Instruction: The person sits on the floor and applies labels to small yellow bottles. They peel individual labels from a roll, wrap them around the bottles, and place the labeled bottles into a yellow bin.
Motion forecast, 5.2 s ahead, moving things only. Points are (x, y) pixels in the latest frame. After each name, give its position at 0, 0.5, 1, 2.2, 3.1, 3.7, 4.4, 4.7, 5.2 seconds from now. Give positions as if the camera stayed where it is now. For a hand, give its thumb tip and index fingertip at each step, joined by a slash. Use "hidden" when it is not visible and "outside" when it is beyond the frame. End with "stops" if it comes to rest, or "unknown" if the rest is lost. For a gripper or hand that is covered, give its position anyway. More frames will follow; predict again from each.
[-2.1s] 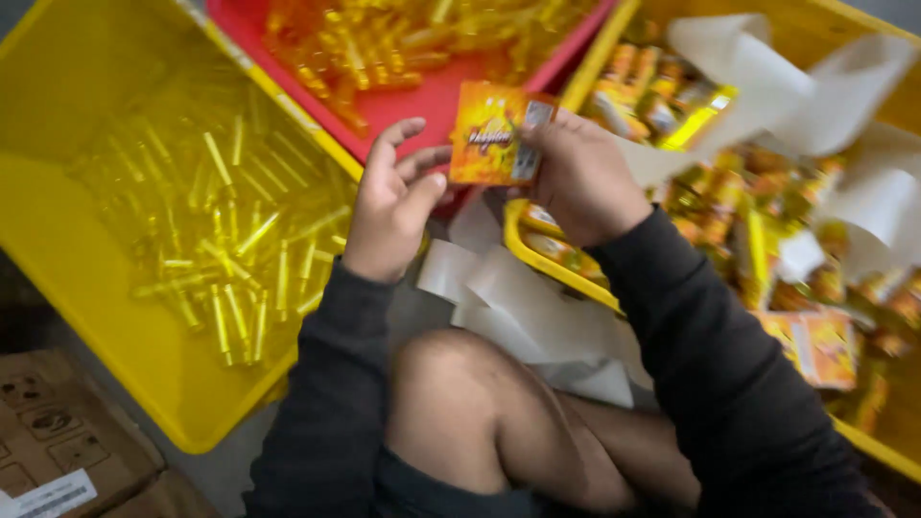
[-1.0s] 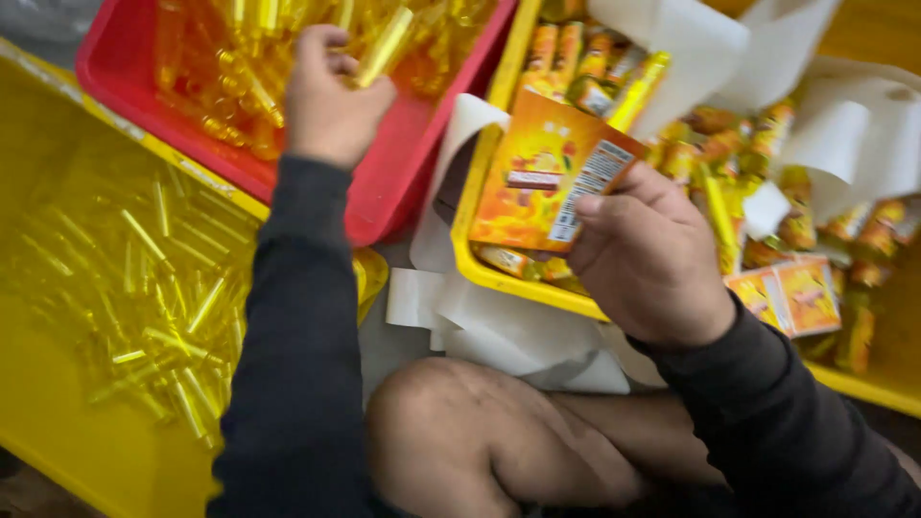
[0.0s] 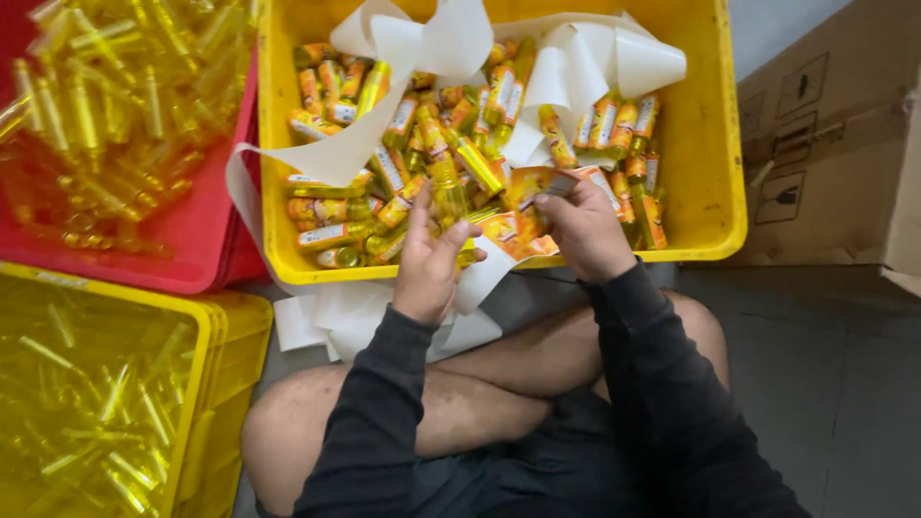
orange printed label: (535, 199) (507, 217) (502, 222) (508, 222) (502, 229) (499, 233) stops
left hand: (463, 226)/(429, 186) (442, 224)/(434, 187) (442, 220)/(429, 186) (442, 215)/(430, 183) (441, 215)/(442, 173) (442, 220)/(447, 177) (450, 222)/(454, 176) (461, 229)/(451, 179) (487, 244)/(459, 180)
right hand: (538, 197)/(536, 183) (508, 221)/(510, 201) (508, 217)/(507, 205) (514, 215)/(512, 201) (506, 220)/(508, 211) (504, 224)/(506, 216) (502, 226)/(506, 219) (505, 228)/(507, 220) (515, 215)/(514, 227)

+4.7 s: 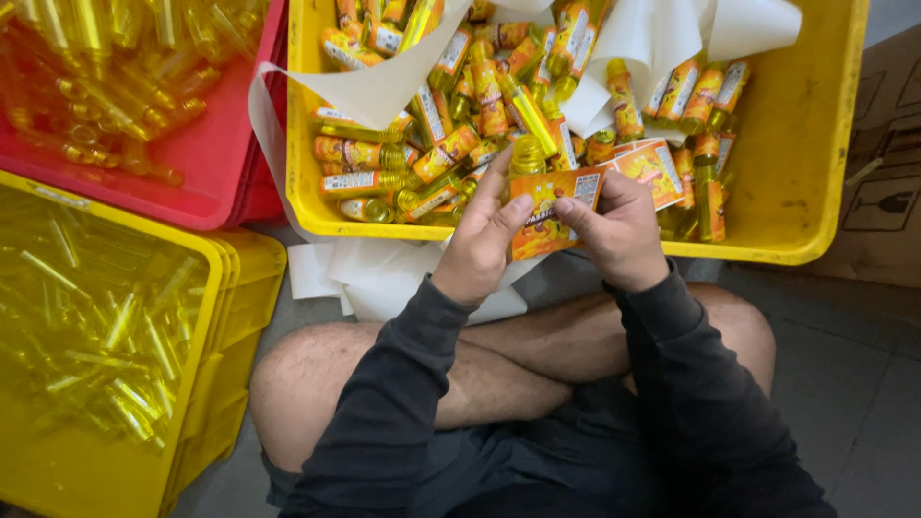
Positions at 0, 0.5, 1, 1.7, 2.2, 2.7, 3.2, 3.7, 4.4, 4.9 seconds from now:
orange printed label: (554, 211) (555, 212) (559, 215) (561, 215) (552, 222) (549, 226) (548, 228) (553, 232) stops
small yellow bottle: (527, 196) (531, 198) (539, 204) (544, 209) (532, 213) (530, 213) (539, 217) (551, 219) stops
left hand: (521, 202)/(515, 140) (549, 224)/(526, 143) (565, 266)/(531, 154) (562, 252)/(536, 152) (521, 204)/(526, 158) (512, 200)/(515, 166) (520, 209)/(533, 163) (543, 222)/(541, 163) (550, 225)/(554, 187) (543, 224)/(553, 186)
right hand: (564, 205)/(567, 195) (579, 191)/(573, 204) (580, 189)/(578, 207) (586, 189)/(582, 203) (575, 189)/(575, 207) (576, 186)/(575, 213) (573, 188)/(569, 210) (576, 185)/(573, 208) stops

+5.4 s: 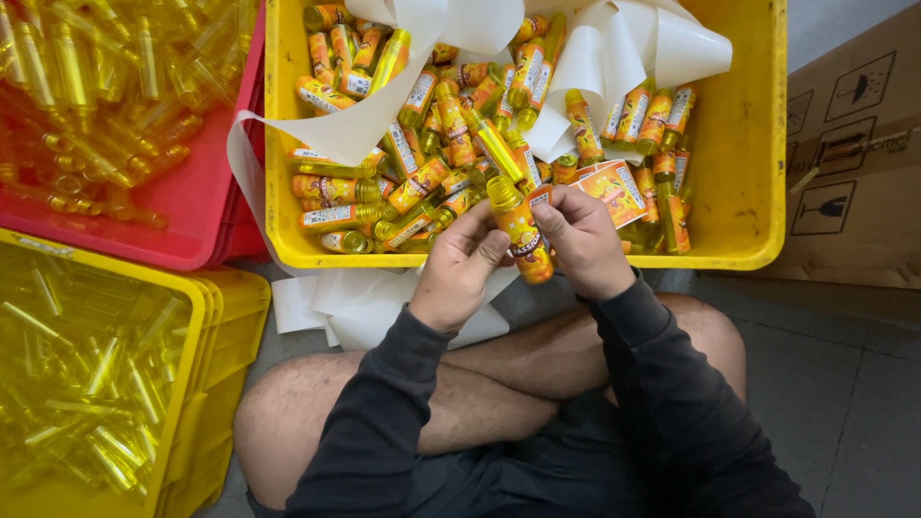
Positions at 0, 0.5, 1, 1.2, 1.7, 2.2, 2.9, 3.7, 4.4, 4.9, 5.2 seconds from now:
orange printed label: (525, 242) (517, 245) (513, 243) (511, 243) (505, 235) (505, 231) (502, 235) (504, 231) (519, 257) (518, 254) (523, 246)
small yellow bottle: (520, 230) (512, 232) (509, 230) (505, 231) (493, 225) (481, 216) (480, 220) (479, 218) (513, 247) (513, 244) (515, 235)
left hand: (503, 237)/(509, 203) (499, 237)/(505, 203) (501, 235)/(512, 207) (496, 236)/(507, 209) (494, 230)/(500, 204) (490, 225)/(475, 198) (482, 221)/(474, 196) (486, 218)/(472, 195) (507, 253)/(512, 213) (509, 250)/(510, 208) (506, 244)/(500, 209)
right hand: (536, 203)/(533, 219) (531, 203)/(534, 227) (536, 212)/(537, 224) (536, 218)/(539, 229) (536, 219)/(541, 236) (530, 222)/(542, 236) (529, 224)/(544, 237) (533, 217)/(541, 232) (533, 219)/(538, 237) (525, 214)/(529, 234) (528, 208)/(533, 231)

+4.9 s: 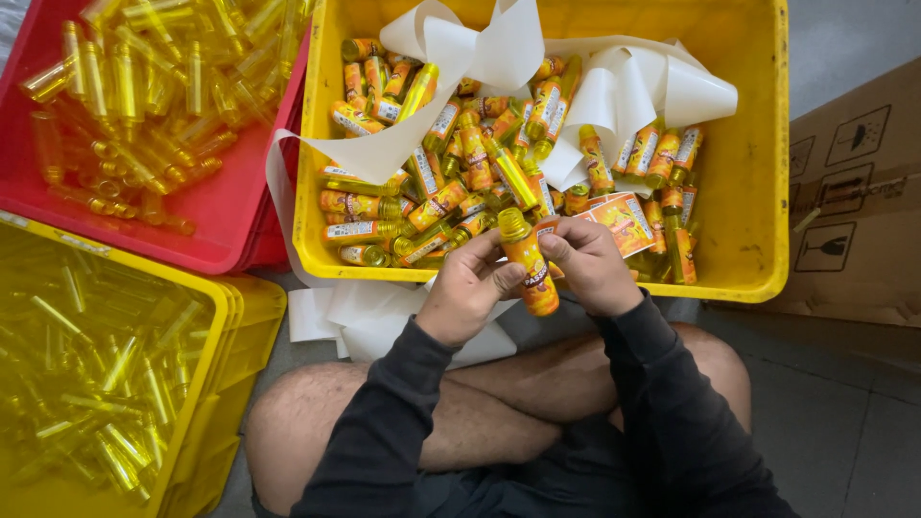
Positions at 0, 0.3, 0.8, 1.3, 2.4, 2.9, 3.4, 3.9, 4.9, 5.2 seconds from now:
orange printed label: (532, 273) (539, 267) (525, 260) (496, 260) (491, 257) (571, 198) (587, 165) stops
small yellow bottle: (528, 263) (531, 255) (518, 253) (489, 255) (476, 255) (569, 191) (594, 166) stops
left hand: (524, 269)/(527, 230) (521, 264)/(516, 230) (531, 266)/(521, 217) (521, 250)/(518, 221) (485, 260)/(493, 245) (477, 266)/(478, 240) (543, 352)/(538, 333) (522, 331)/(514, 331) (439, 413)/(419, 411) (440, 417)/(432, 395)
right hand: (540, 236)/(543, 255) (543, 230)/(547, 253) (520, 241)/(529, 243) (496, 277)/(503, 228) (526, 258)/(505, 238) (577, 209)/(586, 185) (573, 222)/(573, 219) (553, 233)/(561, 230) (520, 233)/(524, 227) (516, 236)/(520, 236)

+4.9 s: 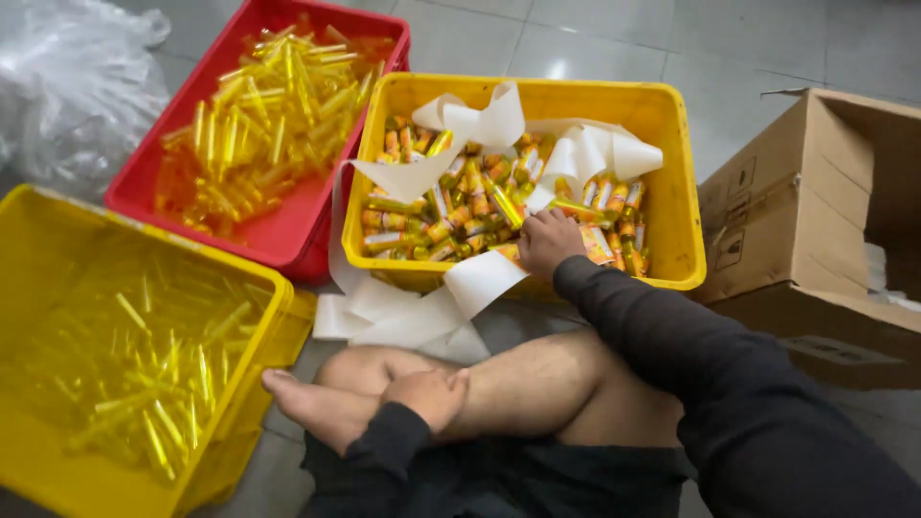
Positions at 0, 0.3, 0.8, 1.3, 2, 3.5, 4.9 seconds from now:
left hand: (462, 372)/(441, 386) (465, 367)/(454, 370) (339, 372)/(346, 366) (447, 368)/(435, 378) (454, 354)/(441, 370) (495, 266)/(488, 248) (474, 264)/(484, 238)
right hand: (526, 232)/(529, 227) (523, 233)/(526, 232) (526, 236)/(528, 236) (525, 243)/(533, 231) (580, 236)/(575, 226) (564, 278)/(594, 251) (568, 255)/(598, 223)

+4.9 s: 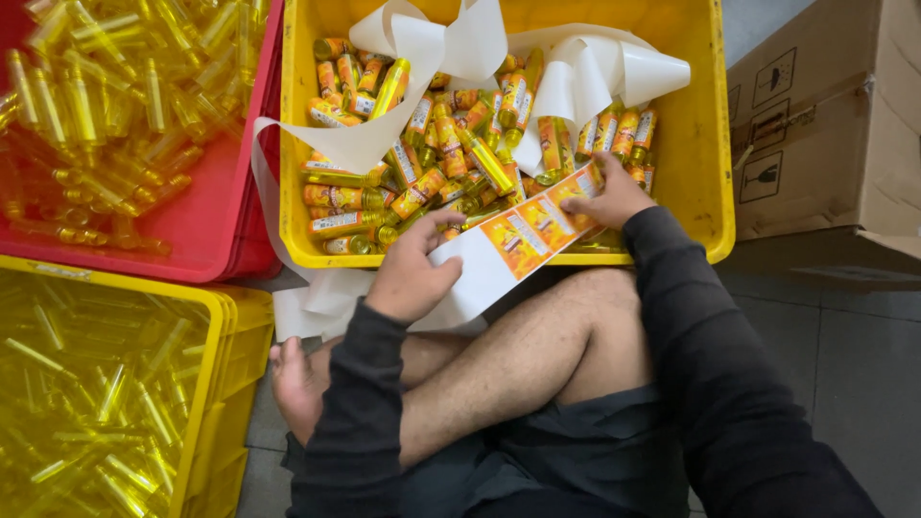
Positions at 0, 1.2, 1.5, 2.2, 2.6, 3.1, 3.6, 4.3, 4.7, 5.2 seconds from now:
long white backing strip with orange labels: (498, 253) (457, 269) (457, 272) (470, 257) (470, 249) (464, 246) (458, 245) (459, 254) stops
left hand: (460, 266)/(467, 224) (421, 302)/(428, 275) (448, 288)/(452, 273) (457, 280)/(457, 271) (459, 281)/(463, 269) (445, 253)/(452, 254) (445, 254)/(445, 238) (449, 259)/(445, 210) (467, 274)/(467, 223) (466, 271)/(473, 222)
right hand: (564, 207)/(597, 157) (501, 257)/(472, 259) (488, 273)/(468, 266) (472, 272)/(470, 248) (466, 273)/(474, 237) (456, 314)/(465, 250) (458, 316)/(460, 264) (481, 274)/(480, 277) (475, 266)/(480, 251) (471, 268)/(475, 251)

